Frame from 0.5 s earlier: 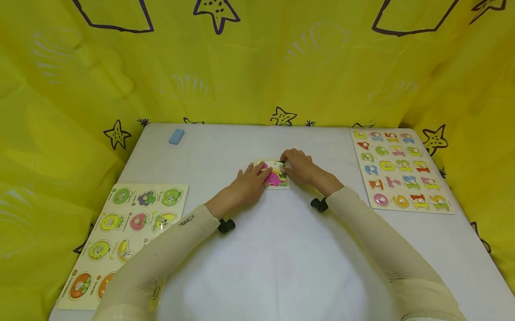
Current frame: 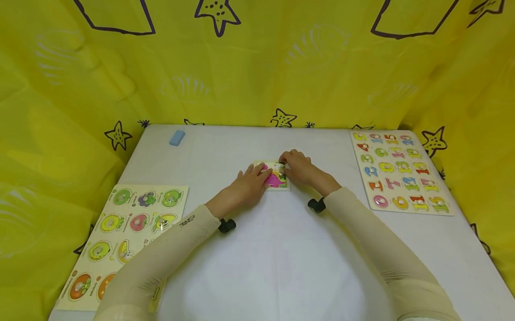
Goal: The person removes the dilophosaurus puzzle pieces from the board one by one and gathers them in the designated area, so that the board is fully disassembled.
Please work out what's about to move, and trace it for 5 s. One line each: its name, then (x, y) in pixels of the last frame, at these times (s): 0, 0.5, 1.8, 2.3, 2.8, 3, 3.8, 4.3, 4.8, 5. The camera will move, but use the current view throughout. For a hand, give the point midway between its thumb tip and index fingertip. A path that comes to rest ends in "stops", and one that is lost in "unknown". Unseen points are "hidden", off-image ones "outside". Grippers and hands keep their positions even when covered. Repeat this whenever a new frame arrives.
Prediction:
white and green corner jigsaw piece: (281, 166) (281, 166) (284, 162) (321, 159) (346, 165) stops
right hand: (284, 167) (284, 167) (289, 161) (327, 154) (353, 160) (354, 160) (350, 160) (321, 159) (287, 166) (281, 168)

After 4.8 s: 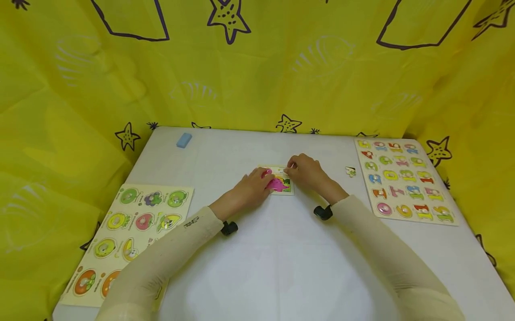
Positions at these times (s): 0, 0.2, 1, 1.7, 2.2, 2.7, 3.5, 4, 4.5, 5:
white jigsaw piece with pink spot: (274, 170) (274, 170) (274, 170) (275, 170) (277, 169) (276, 169) (313, 157) (331, 164) (329, 169) (330, 170)
right hand: (291, 170) (285, 172) (284, 174) (282, 169) (280, 168) (281, 167) (321, 155) (339, 161) (336, 167) (337, 168)

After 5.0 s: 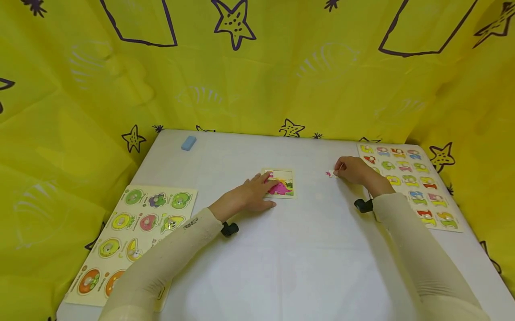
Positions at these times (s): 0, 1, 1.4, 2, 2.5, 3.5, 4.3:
right hand: (340, 172) (298, 169) (275, 171) (273, 174) (274, 175) stops

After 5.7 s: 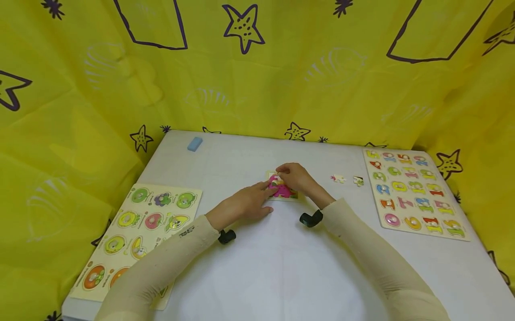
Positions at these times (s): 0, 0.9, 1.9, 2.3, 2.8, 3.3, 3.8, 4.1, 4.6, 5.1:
pink dinosaur head jigsaw piece: (273, 178) (273, 178) (273, 178) (273, 178) (273, 177) (274, 176) (295, 167) (313, 171) (316, 177) (317, 178)
right hand: (281, 173) (280, 173) (276, 178) (275, 178) (275, 177) (276, 174) (300, 163) (319, 167) (320, 172) (317, 171)

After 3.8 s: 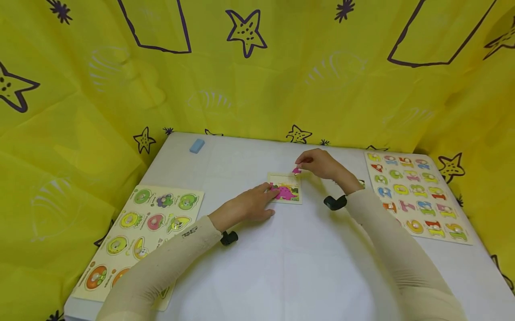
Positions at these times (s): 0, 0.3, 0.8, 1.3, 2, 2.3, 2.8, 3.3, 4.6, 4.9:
pink dinosaur head jigsaw piece: (296, 169) (315, 174) (317, 179) (318, 180) hidden hidden hidden hidden hidden (318, 180)
green and orange edge jigsaw piece: (294, 189) (294, 189) (294, 189) (294, 189) (294, 189) (294, 189) (294, 189) (294, 187) (322, 183) (351, 186)
right hand: (301, 165) (320, 169) (321, 175) (318, 174) (300, 188) (301, 189) (301, 189) (301, 188) (329, 181) (361, 183)

